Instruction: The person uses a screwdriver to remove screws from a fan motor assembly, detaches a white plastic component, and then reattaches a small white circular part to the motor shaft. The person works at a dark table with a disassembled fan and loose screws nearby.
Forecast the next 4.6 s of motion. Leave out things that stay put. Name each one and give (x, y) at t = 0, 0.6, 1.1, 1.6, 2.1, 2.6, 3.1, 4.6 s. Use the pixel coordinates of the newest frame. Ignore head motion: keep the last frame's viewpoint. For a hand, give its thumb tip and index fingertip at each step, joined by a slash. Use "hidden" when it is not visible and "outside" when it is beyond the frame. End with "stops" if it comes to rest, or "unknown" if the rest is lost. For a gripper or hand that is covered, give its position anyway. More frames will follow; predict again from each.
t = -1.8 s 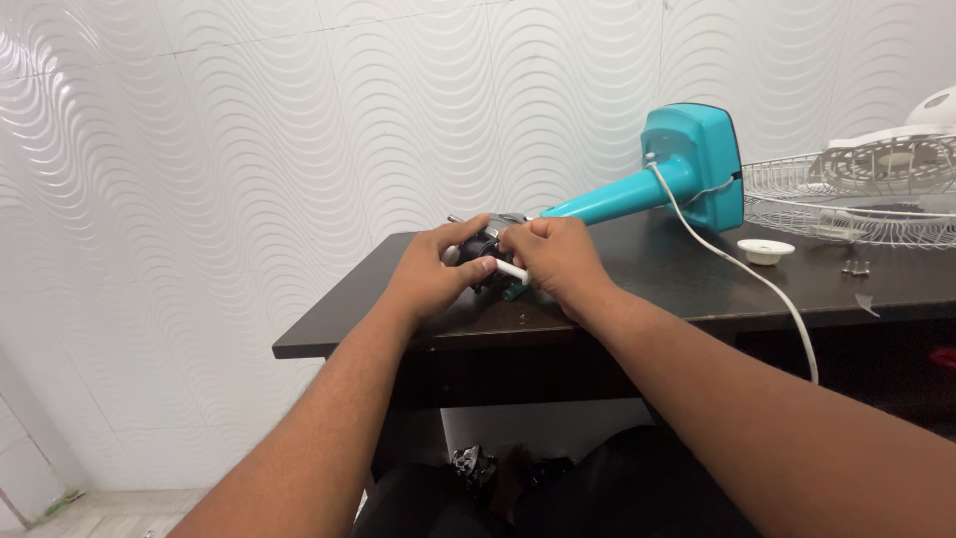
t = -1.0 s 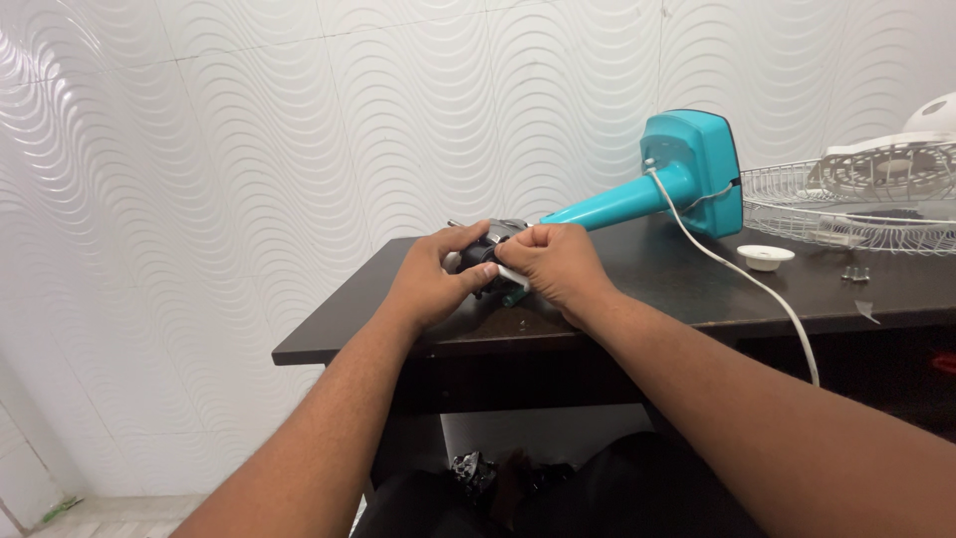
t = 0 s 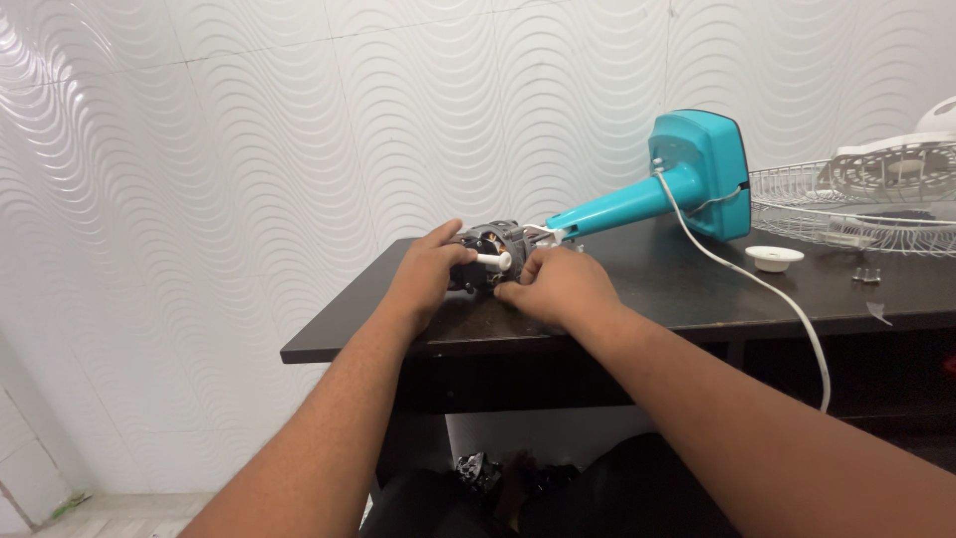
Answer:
green-handled screwdriver: (546, 275) (585, 244) (527, 254) (529, 254) (533, 253) (538, 256) stops
right hand: (506, 297)/(536, 295) (593, 231)/(585, 247) (551, 249)/(540, 262) (552, 248)/(540, 270) (551, 245)/(543, 271) (544, 251)/(543, 271) (551, 238)/(550, 248) (540, 248)/(541, 255)

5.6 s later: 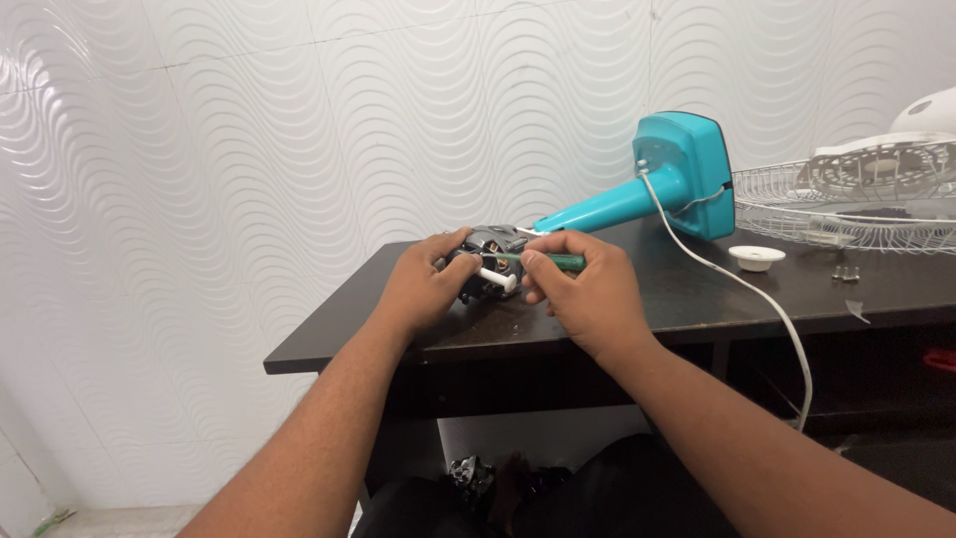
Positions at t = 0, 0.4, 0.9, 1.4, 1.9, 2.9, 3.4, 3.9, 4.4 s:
green-handled screwdriver: (532, 259) (531, 259) (531, 256) (524, 260) (526, 262) (527, 265) (523, 264) (525, 257) (526, 230)
right hand: (526, 257)/(525, 259) (526, 253)/(524, 261) (530, 248)/(523, 259) (529, 250)/(527, 261) (525, 254)/(529, 281) (519, 271)/(519, 258) (519, 268)/(520, 266) (518, 261)/(521, 256) (512, 243)/(516, 235)

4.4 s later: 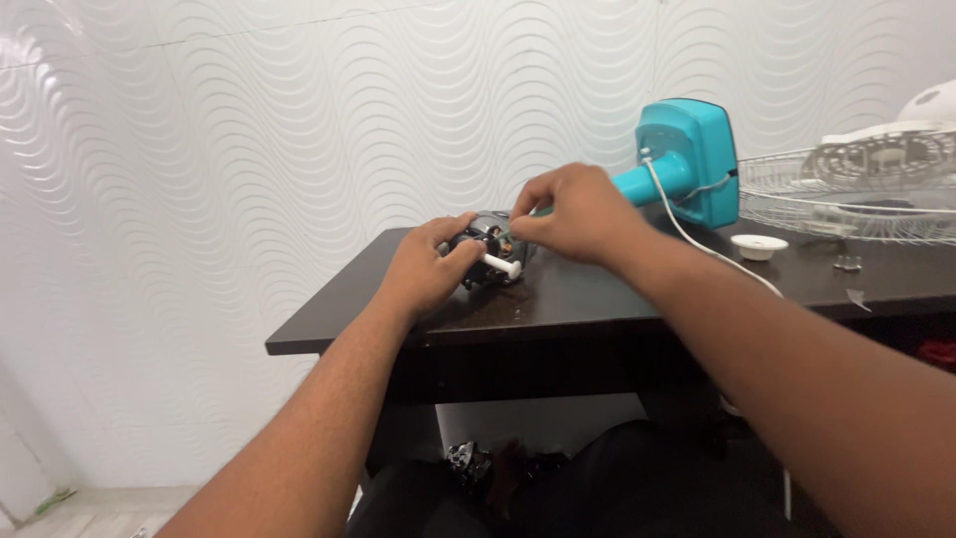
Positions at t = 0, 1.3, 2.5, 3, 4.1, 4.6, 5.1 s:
green-handled screwdriver: (532, 215) (498, 176) (505, 177) (467, 178) (538, 215) (528, 205) (538, 190)
right hand: (517, 228)/(521, 220) (479, 178)/(488, 180) (489, 178)/(494, 186) (453, 178)/(460, 186) (537, 202)/(537, 208) (515, 195)/(533, 182) (535, 176)/(555, 166)

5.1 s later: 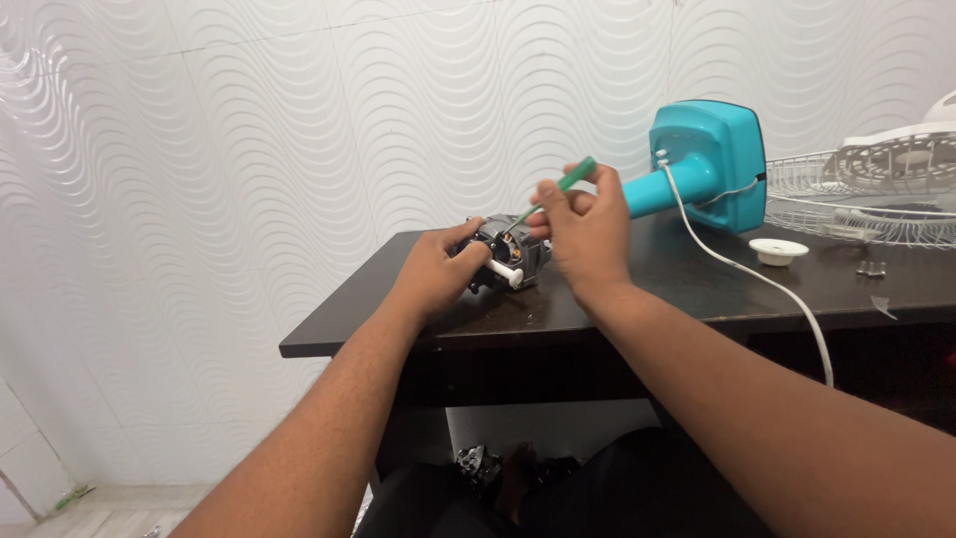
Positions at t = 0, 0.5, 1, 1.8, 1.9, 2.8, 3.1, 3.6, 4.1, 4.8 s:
green-handled screwdriver: (548, 196) (503, 183) (454, 189) (504, 178) (504, 179) (486, 182) (486, 181) (466, 186) (520, 181) (530, 233)
left hand: (482, 250)/(478, 220) (483, 253)/(479, 220) (481, 251)/(476, 228) (483, 253)/(479, 220) (483, 254)/(479, 219) (485, 252)/(480, 218) (483, 253)/(479, 220) (484, 253)/(483, 219) (481, 254)/(476, 222) (460, 239)/(474, 256)
right hand: (546, 182)/(565, 172) (489, 187)/(500, 148) (446, 202)/(438, 157) (491, 177)/(502, 158) (491, 176)/(502, 157) (473, 189)/(475, 159) (474, 188)/(476, 161) (452, 189)/(450, 171) (504, 171)/(522, 184) (514, 242)/(515, 233)

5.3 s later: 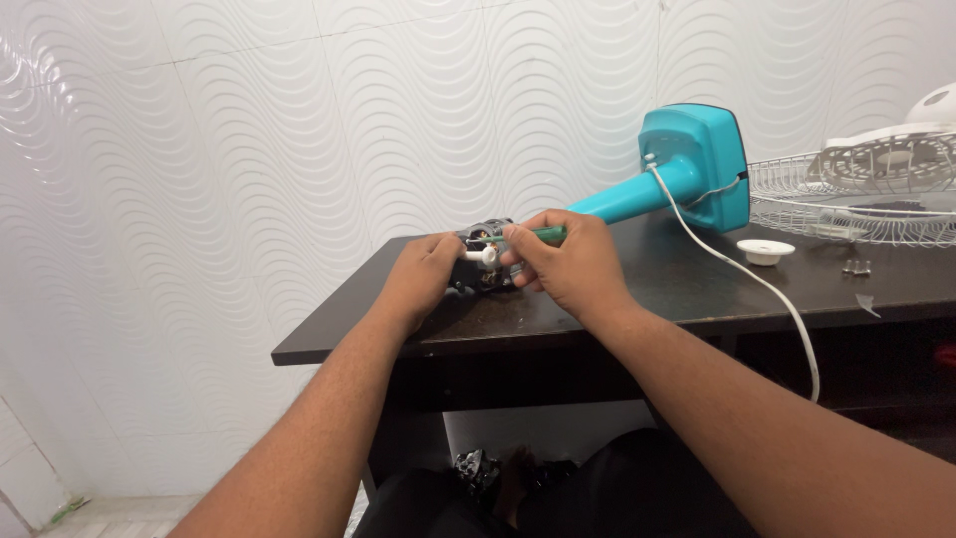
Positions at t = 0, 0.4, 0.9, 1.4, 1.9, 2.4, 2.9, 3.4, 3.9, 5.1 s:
green-handled screwdriver: (523, 236) (519, 244) (522, 250) (522, 249) (528, 256) (511, 299) stops
left hand: (454, 244)/(469, 261) (453, 245)/(472, 252) (457, 248)/(472, 241) (462, 251)/(459, 232) (467, 252)/(461, 229) (465, 252)/(469, 227) (469, 248)/(469, 225) (456, 241)/(470, 224) (455, 244)/(468, 228) (469, 257)/(467, 227)
right hand: (510, 232)/(510, 242) (508, 249)/(502, 239) (507, 253)/(497, 243) (517, 247)/(513, 250) (538, 261)/(538, 252) (522, 254)/(524, 255) (485, 246)/(499, 246) (475, 251)/(497, 241) (483, 254)/(492, 238) (511, 241)/(510, 238)

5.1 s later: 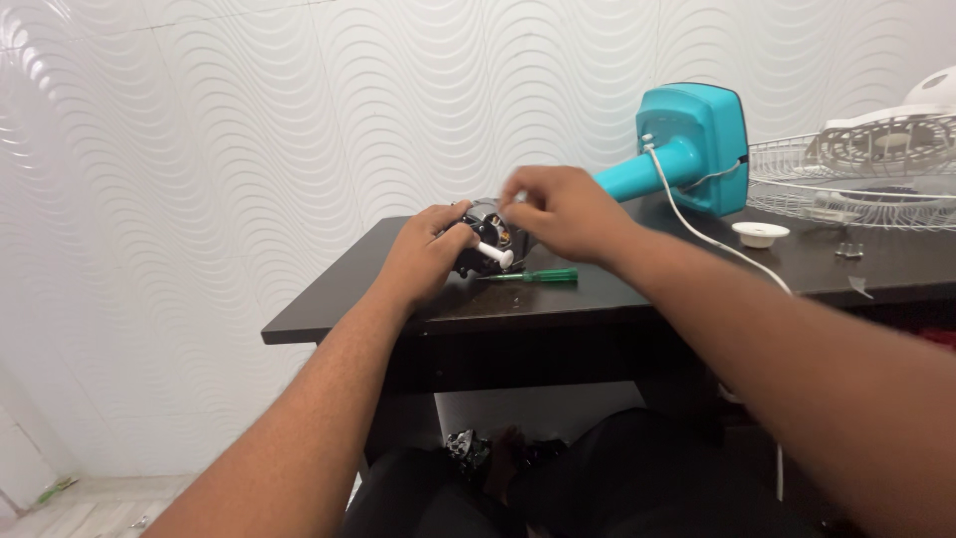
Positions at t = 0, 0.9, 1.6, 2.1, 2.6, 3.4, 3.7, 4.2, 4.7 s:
green-handled screwdriver: (532, 276) (538, 202) (522, 202) (519, 203) (525, 207) (522, 223) stops
left hand: (468, 234)/(466, 204) (481, 214)/(454, 203) (488, 229)/(450, 203) (489, 229)/(447, 202) (498, 246)/(472, 196) (502, 261)/(458, 225) stops
right hand: (512, 217)/(511, 215) (505, 207)/(515, 209) (497, 204)/(509, 219) (500, 212)/(506, 212) (504, 217)/(508, 217) (519, 216)/(516, 240) (514, 239)/(511, 228) (517, 225)/(512, 223) (520, 216)/(518, 221)

